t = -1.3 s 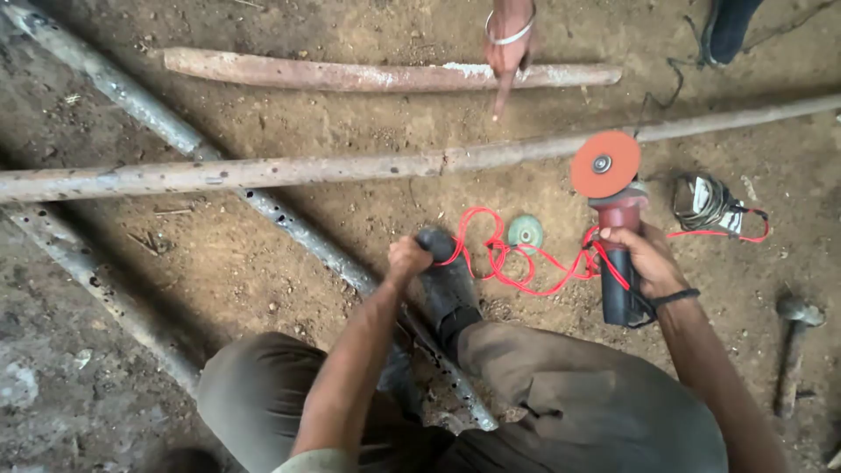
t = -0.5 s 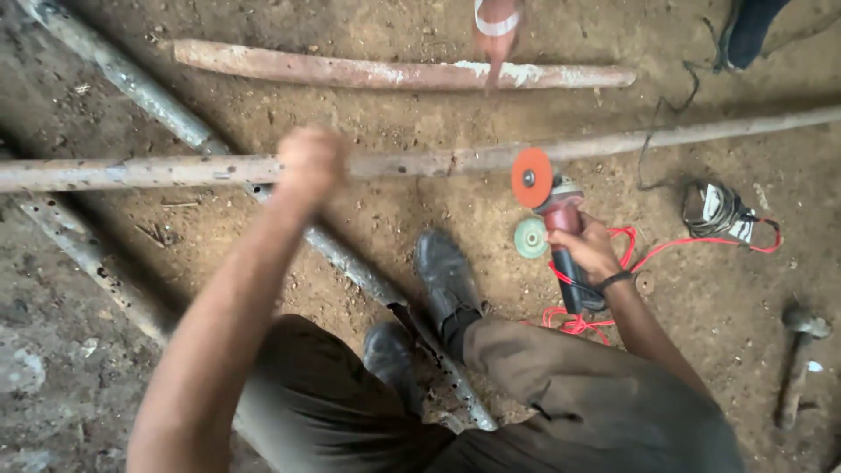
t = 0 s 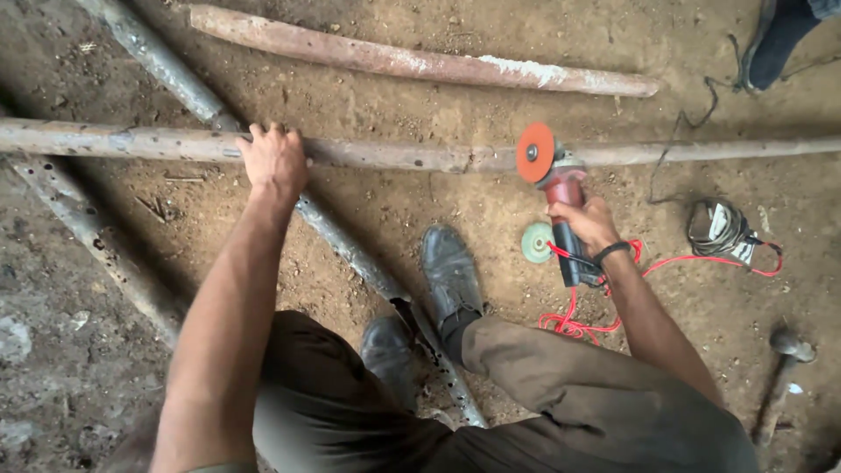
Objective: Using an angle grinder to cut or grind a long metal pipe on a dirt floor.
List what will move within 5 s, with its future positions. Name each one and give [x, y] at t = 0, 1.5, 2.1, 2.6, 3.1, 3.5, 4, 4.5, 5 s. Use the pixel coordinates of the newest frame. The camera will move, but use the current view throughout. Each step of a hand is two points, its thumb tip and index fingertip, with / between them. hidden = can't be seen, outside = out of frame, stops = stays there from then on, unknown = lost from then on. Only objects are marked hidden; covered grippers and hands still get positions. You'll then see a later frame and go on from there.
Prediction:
long rusty metal pipe: [444, 158] [442, 158] [449, 157] [463, 157] [459, 158] [458, 158] [457, 164] [451, 163] [454, 158]
left hand: [308, 169]/[288, 147] [315, 165]/[292, 135] [314, 161]/[293, 125] [314, 161]/[295, 127] [311, 160]/[292, 126] [313, 163]/[293, 128] [317, 168]/[298, 127] [326, 169]/[303, 135] [427, 165]/[404, 139]

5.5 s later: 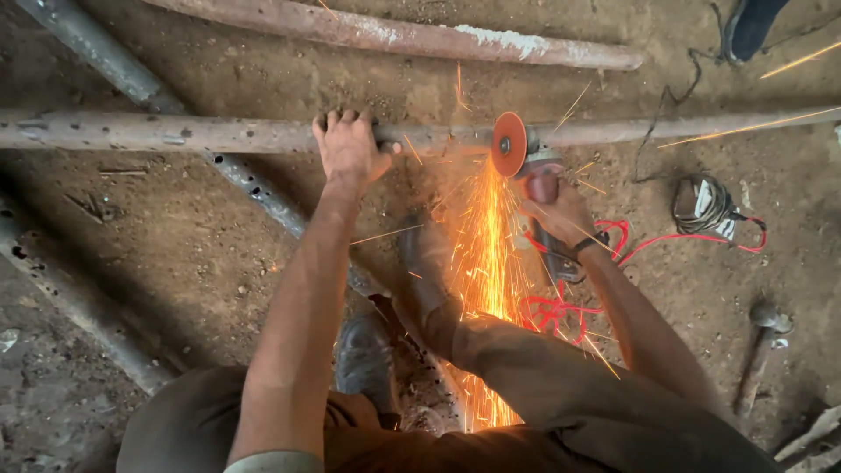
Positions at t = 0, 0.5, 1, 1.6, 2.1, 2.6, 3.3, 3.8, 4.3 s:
left hand: [397, 149]/[370, 123] [396, 146]/[365, 115] [371, 143]/[363, 123] [370, 151]/[366, 129] [372, 146]/[366, 130] [369, 147]/[363, 137] [367, 153]/[362, 127] stops

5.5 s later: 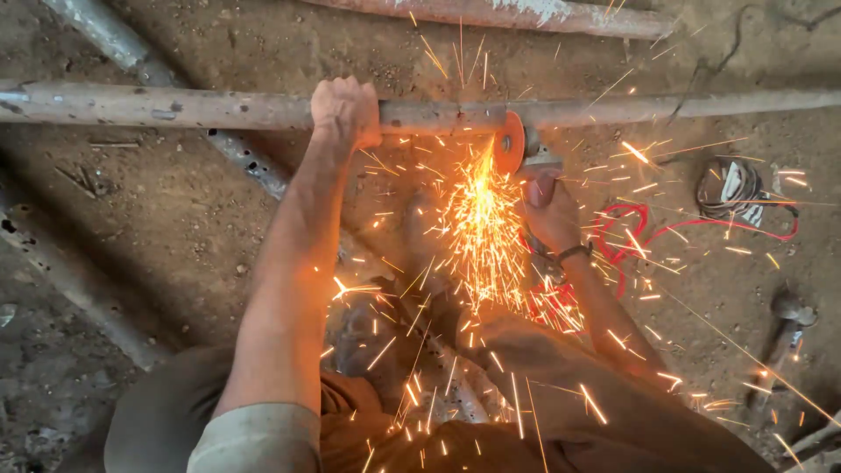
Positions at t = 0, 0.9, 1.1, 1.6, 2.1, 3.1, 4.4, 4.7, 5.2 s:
angle grinder with orange disc: [540, 185] [537, 187] [537, 186] [538, 185] [535, 190] [574, 180] [556, 148] [556, 160] [563, 164]
long rusty metal pipe: [434, 116] [431, 116] [431, 117] [432, 118] [432, 119] [424, 121] [413, 145] [414, 147] [428, 149]
left hand: [368, 136]/[362, 101] [369, 115]/[362, 102] [365, 137]/[363, 106] [368, 134]/[361, 107] [373, 134]/[364, 103] [364, 132]/[357, 116] [360, 154]/[360, 145] [364, 157]/[363, 143] [372, 160]/[370, 144]
right hand: [519, 202]/[540, 185] [517, 203]/[534, 184] [518, 201]/[536, 186] [519, 200]/[536, 184] [516, 202]/[541, 178] [562, 195]/[580, 171] [544, 176]/[548, 168] [543, 184]/[548, 179] [549, 184]/[559, 175]

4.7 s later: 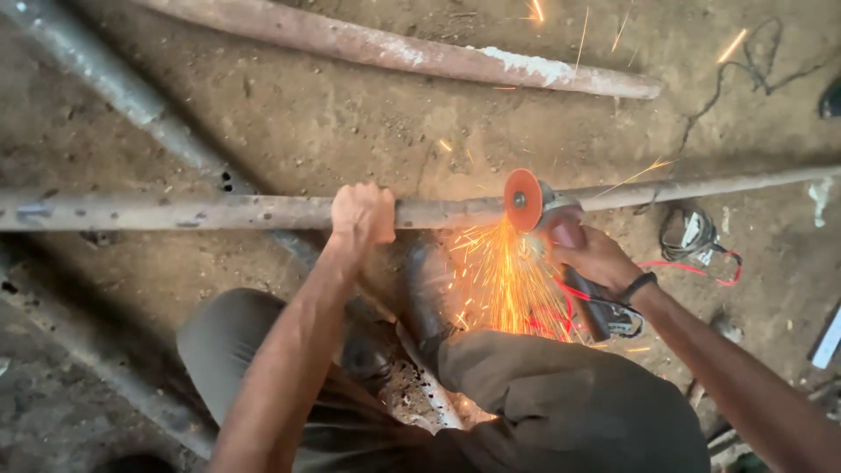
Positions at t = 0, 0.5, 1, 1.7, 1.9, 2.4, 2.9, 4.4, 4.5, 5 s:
angle grinder with orange disc: [566, 233] [572, 235] [568, 245] [568, 240] [566, 236] [563, 244] [564, 242] [634, 303] [635, 309] [570, 271]
long rusty metal pipe: [431, 213] [444, 214] [443, 214] [443, 216] [443, 217] [441, 216] [443, 215] [452, 199] [457, 200] [444, 200]
left hand: [383, 223]/[382, 209] [391, 226]/[388, 209] [389, 221]/[387, 209] [391, 228]/[388, 214] [390, 232]/[388, 213] [388, 224]/[387, 210] [393, 227]/[388, 209] [356, 217]/[352, 198] [369, 217]/[359, 200] [384, 226]/[375, 190]
right hand: [556, 256]/[558, 247] [561, 255]/[567, 241] [557, 268]/[561, 259] [555, 261]/[558, 254] [556, 258]/[560, 252] [551, 267]/[555, 259] [554, 264]/[556, 256] [616, 315]/[618, 309] [616, 315]/[618, 306] [556, 284]/[562, 267]

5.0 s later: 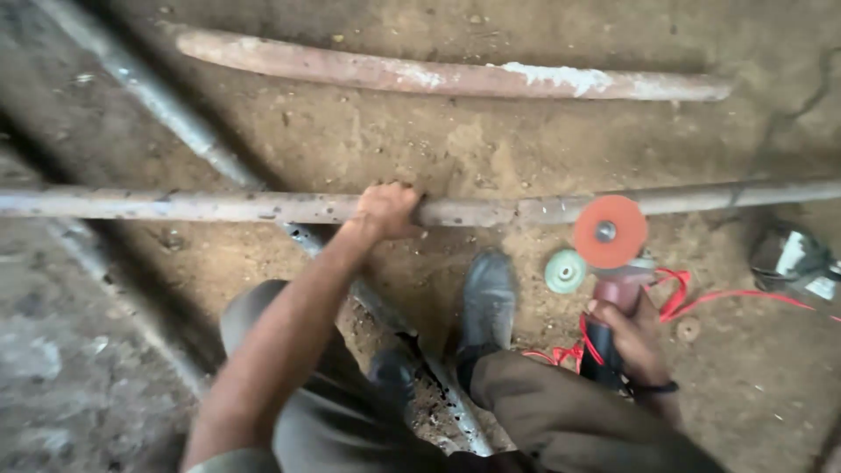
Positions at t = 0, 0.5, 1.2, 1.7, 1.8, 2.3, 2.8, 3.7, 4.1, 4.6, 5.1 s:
angle grinder with orange disc: [615, 289] [551, 262] [564, 261] [551, 259] [541, 254] [528, 252] [520, 245] stops
long rusty metal pipe: [480, 212] [456, 212] [447, 221] [429, 215] [420, 210] [403, 203] [406, 212] [416, 189] [418, 188] [419, 186] [418, 181]
left hand: [419, 235]/[413, 201] [355, 234]/[358, 194] [319, 243]/[276, 203] [296, 239]/[256, 194] [285, 237]/[246, 194] [262, 228]/[223, 179] [323, 233]/[323, 196] [382, 205]/[353, 166] [386, 204]/[357, 162] stops
right hand: [598, 302]/[606, 284] [534, 280]/[551, 256] [546, 275]/[554, 255] [535, 275]/[542, 250] [524, 274]/[533, 255] [509, 269]/[523, 247] [499, 269]/[518, 241] [501, 256]/[526, 237] [504, 259]/[532, 231] [501, 261]/[520, 238] [500, 259]/[527, 232]

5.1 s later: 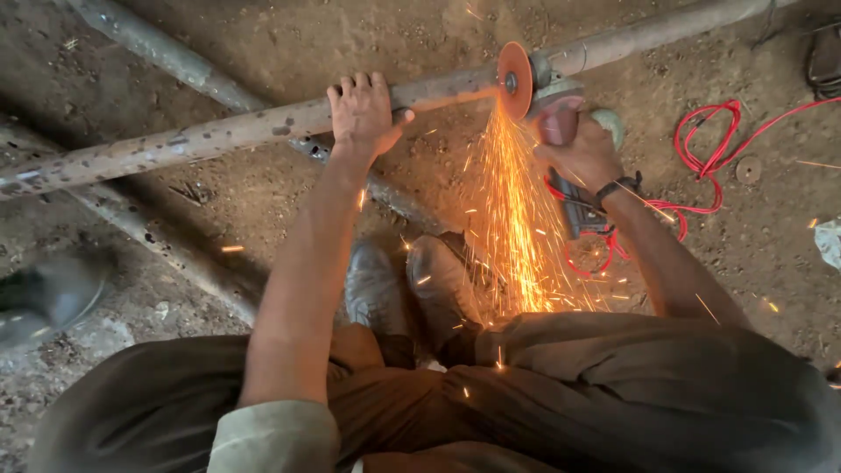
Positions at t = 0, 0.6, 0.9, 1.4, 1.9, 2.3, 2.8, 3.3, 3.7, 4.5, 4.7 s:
right hand: [540, 150]/[564, 117] [538, 154]/[558, 120] [539, 152]/[565, 123] [535, 141]/[557, 99] [538, 149]/[565, 124] [536, 150]/[565, 121] [535, 151]/[557, 126] [533, 153]/[558, 120] [539, 149]/[551, 121] [540, 144]/[554, 115] [539, 148]/[562, 118]

